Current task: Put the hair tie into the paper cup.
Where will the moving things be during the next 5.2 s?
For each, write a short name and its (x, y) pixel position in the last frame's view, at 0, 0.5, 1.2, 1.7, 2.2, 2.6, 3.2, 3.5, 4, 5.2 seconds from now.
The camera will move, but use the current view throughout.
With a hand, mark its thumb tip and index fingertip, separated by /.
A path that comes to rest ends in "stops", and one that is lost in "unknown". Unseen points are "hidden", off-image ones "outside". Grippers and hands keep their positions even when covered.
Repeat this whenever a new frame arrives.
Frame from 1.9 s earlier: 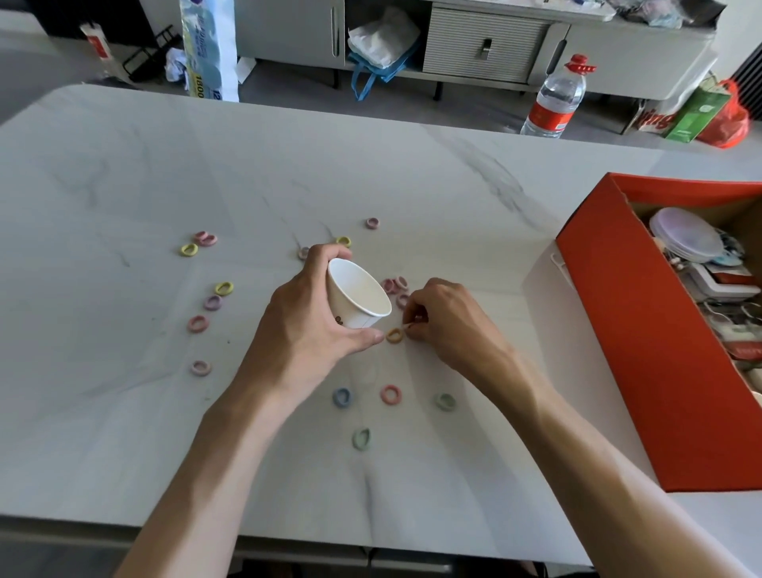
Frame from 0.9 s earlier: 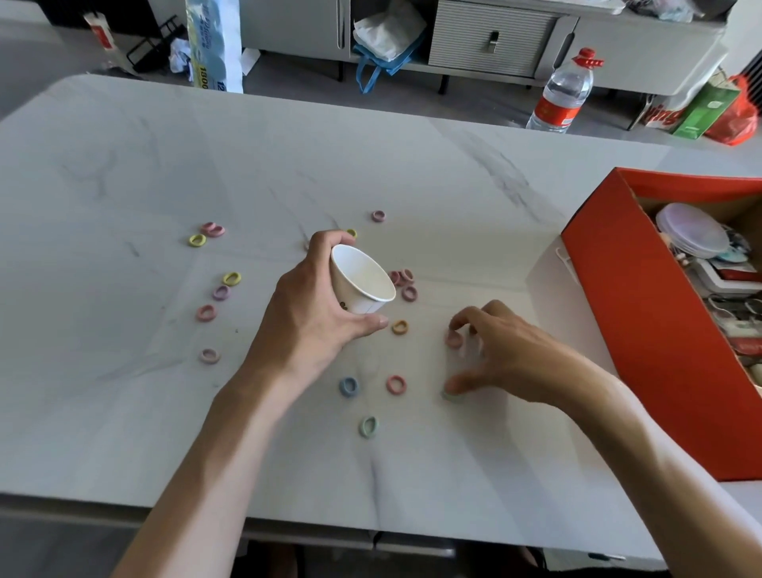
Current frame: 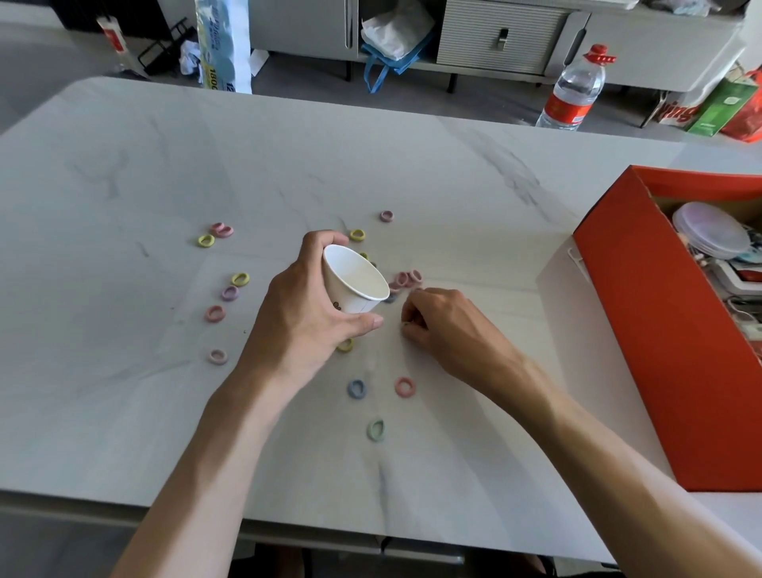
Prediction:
white paper cup: (354, 281) (358, 286) (347, 286) (348, 284) (314, 270) (331, 279) (345, 298) (306, 272) (271, 266) (290, 269)
blue hair tie: (356, 389) (356, 389) (356, 389) (356, 389) (356, 389) (356, 389) (356, 389) (356, 389) (356, 389) (281, 261)
coral pink hair tie: (405, 387) (405, 387) (405, 387) (405, 387) (405, 387) (412, 360) hidden hidden hidden hidden
left hand: (382, 322)/(349, 248) (385, 330)/(355, 251) (376, 326)/(343, 252) (378, 324)/(346, 250) (355, 306)/(306, 242) (366, 317)/(324, 250) (373, 341)/(353, 259) (343, 306)/(297, 243) (311, 292)/(253, 236) (324, 296)/(273, 231)
right hand: (409, 315)/(410, 317) (385, 273)/(369, 258) (428, 297)/(413, 298) (375, 264)/(356, 247) (372, 357)/(374, 330) (403, 371)/(399, 367) (349, 297)/(335, 285) (362, 323)/(357, 293) (340, 401)/(328, 340) (298, 242)/(282, 230)

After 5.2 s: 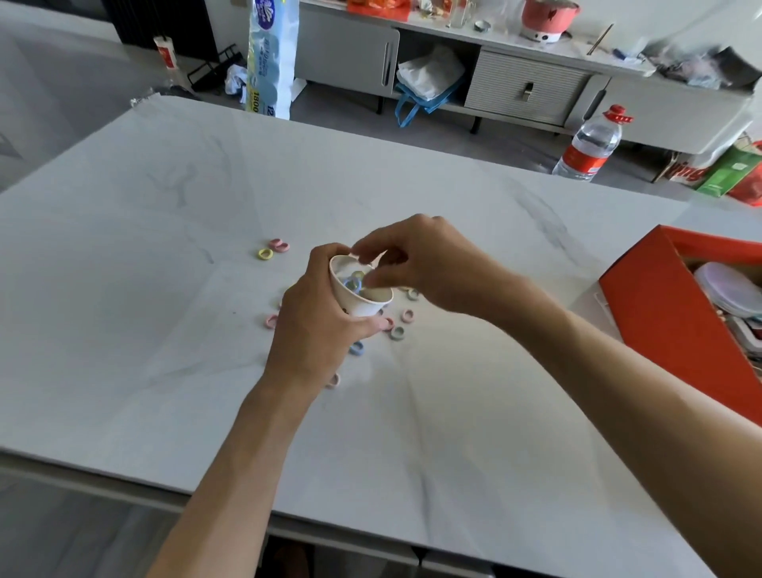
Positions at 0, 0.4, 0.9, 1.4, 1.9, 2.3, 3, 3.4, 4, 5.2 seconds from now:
white paper cup: (360, 290) (344, 277) (347, 281) (355, 285) (332, 276) (327, 278) (326, 278) (324, 279) (314, 271) (301, 282)
blue hair tie: (355, 282) (334, 271) (339, 275) (345, 278) (316, 270) (310, 271) (308, 272) (307, 276) (291, 265) (276, 276)
left hand: (388, 317)/(348, 255) (377, 307)/(333, 247) (378, 309)/(335, 251) (385, 310)/(344, 252) (364, 308)/(322, 248) (358, 308)/(316, 249) (357, 308)/(314, 249) (356, 310)/(312, 251) (345, 301)/(299, 241) (334, 314)/(292, 251)
right hand: (372, 268)/(358, 255) (403, 261)/(407, 251) (414, 284)/(403, 286) (366, 263)/(358, 256) (395, 335)/(404, 307) (408, 327)/(399, 330) (369, 330)/(379, 321) (386, 309)/(387, 310) (338, 231)/(329, 235) (360, 258)/(355, 252)

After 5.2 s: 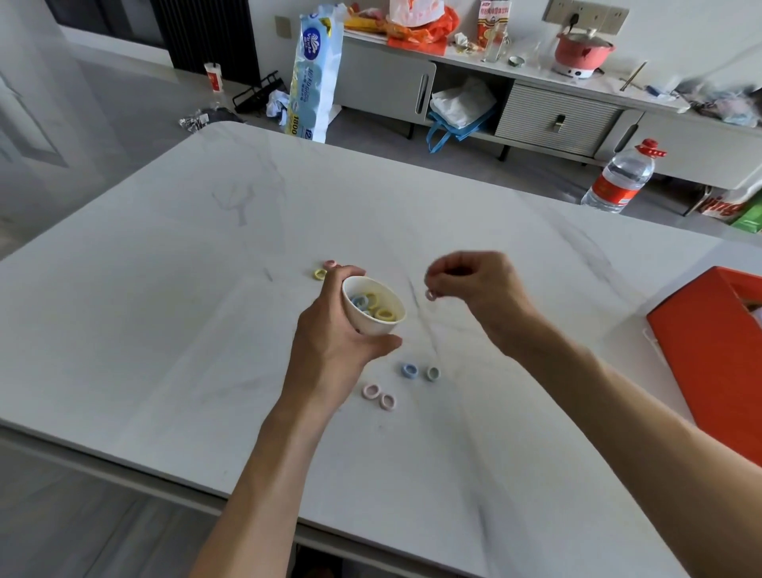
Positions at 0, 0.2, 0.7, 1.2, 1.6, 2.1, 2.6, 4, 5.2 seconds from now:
white paper cup: (373, 307) (373, 310) (307, 298) (301, 304) (316, 311) (287, 301) (249, 298) (263, 305) (250, 298)
coral pink hair tie: (329, 341) (329, 341) (329, 341) (329, 341) (329, 341) (329, 341) (329, 341) (329, 341) (334, 325)
left hand: (402, 340)/(367, 278) (405, 337)/(375, 277) (346, 327)/(302, 276) (333, 337)/(297, 288) (348, 348)/(313, 286) (326, 335)/(280, 273) (289, 319)/(233, 272) (304, 332)/(255, 282) (292, 317)/(235, 275)
right hand: (425, 286)/(422, 280) (372, 300)/(365, 294) (399, 364)/(417, 353) (389, 386)/(385, 380) (352, 309)/(349, 304) (350, 304)/(338, 291) (349, 379)/(353, 374) (316, 298)/(320, 304) (334, 334)/(332, 331)

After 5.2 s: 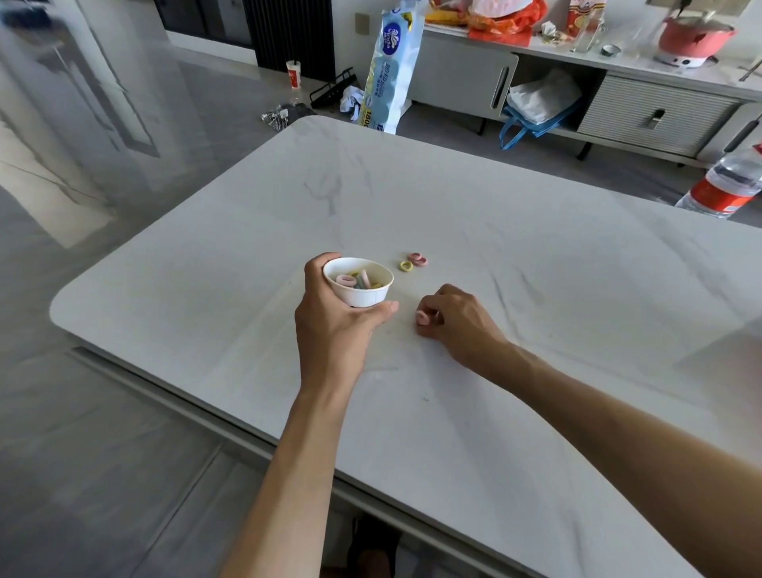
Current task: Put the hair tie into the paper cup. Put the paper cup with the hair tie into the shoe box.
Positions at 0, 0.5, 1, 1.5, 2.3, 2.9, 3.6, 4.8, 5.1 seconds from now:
white paper cup: (358, 284) (358, 286) (370, 288) (392, 292) (387, 284) (349, 282) (467, 301) hidden outside
coral pink hair tie: (423, 317) (453, 415) (453, 415) (454, 417) hidden hidden hidden hidden hidden
left hand: (395, 305)/(347, 261) (396, 309)/(349, 264) (403, 311)/(359, 265) (417, 317)/(376, 270) (416, 309)/(373, 257) (386, 309)/(338, 265) (493, 332)/(455, 271) outside outside
right hand: (421, 326)/(420, 323) (436, 325)/(433, 315) (444, 334)/(440, 332) (455, 419)/(454, 416) (396, 270)/(381, 266) (400, 265)/(403, 260) (451, 292)/(449, 278) outside outside

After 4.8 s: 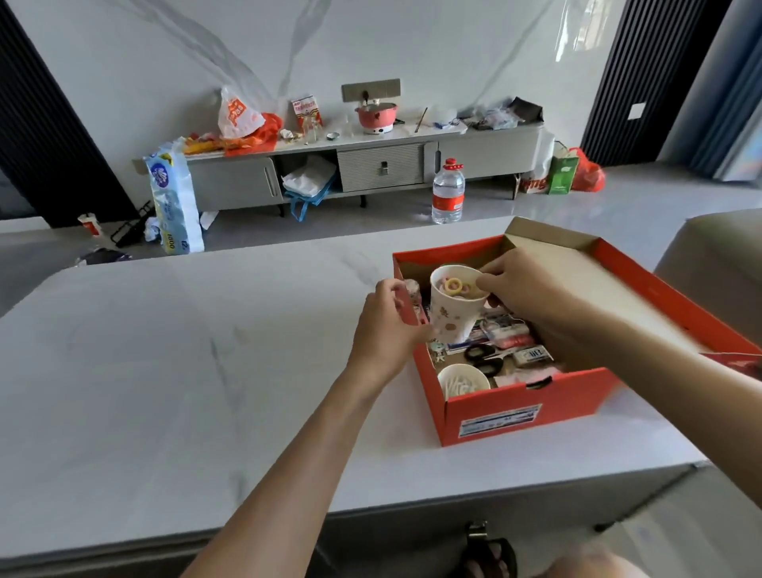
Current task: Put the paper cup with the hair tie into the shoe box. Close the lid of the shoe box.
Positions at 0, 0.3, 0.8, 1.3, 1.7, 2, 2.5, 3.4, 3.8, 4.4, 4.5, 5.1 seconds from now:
white paper cup: (456, 304) (468, 337) (447, 347) (459, 343) stops
orange shoe box with hinged lid: (524, 340) (524, 340) (524, 340) (524, 340) (529, 344) (538, 337) (496, 338) (499, 329) (515, 319) (525, 334) (526, 326) (526, 326)
left hand: (438, 323)/(407, 292) (430, 342)/(426, 339) (424, 349)/(430, 351) (427, 341)/(423, 336) (438, 365)/(441, 352) (440, 344)/(444, 352) (427, 325)/(419, 327) (446, 335)/(447, 333) (472, 359)/(460, 335) (465, 370)/(436, 334) (464, 367)/(442, 341) (313, 350)/(314, 349)
right hand: (478, 286)/(474, 302) (490, 323)/(491, 337) (456, 340)/(471, 358) (526, 306)/(524, 315) (681, 345)/(669, 356) (667, 322)/(688, 309) (549, 396)/(551, 344) (467, 397)/(494, 335) (607, 262)/(637, 257) (658, 327)/(694, 344) (632, 315)/(689, 309) (382, 330)/(393, 315)

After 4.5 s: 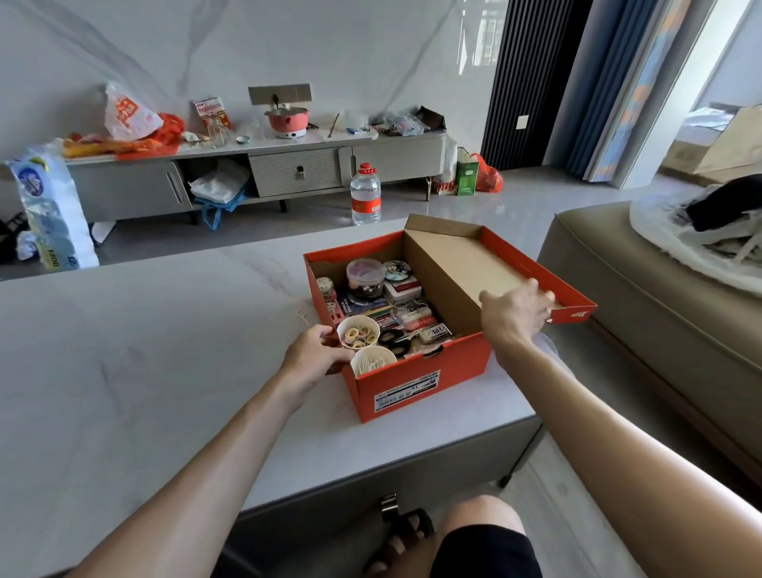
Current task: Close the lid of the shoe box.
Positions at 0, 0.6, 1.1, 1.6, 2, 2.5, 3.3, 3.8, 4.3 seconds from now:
orange shoe box with hinged lid: (417, 322) (417, 322) (417, 322) (417, 322) (417, 322) (417, 322) (416, 312) (393, 315) (392, 315)
left hand: (354, 356)/(337, 335) (210, 359)/(212, 358) (206, 361)/(208, 360) (224, 356)/(226, 357) (349, 347)/(346, 342) (349, 351)/(348, 346) (325, 320)/(342, 342) (352, 342)/(347, 327) (311, 245)/(297, 252)
right hand: (486, 296)/(528, 287) (286, 332)/(298, 316) (285, 339)/(283, 343) (275, 354)/(268, 341) (368, 327)/(368, 324) (382, 323)/(379, 322) (475, 314)/(485, 286) (426, 343)/(445, 317) (401, 342)/(437, 349)

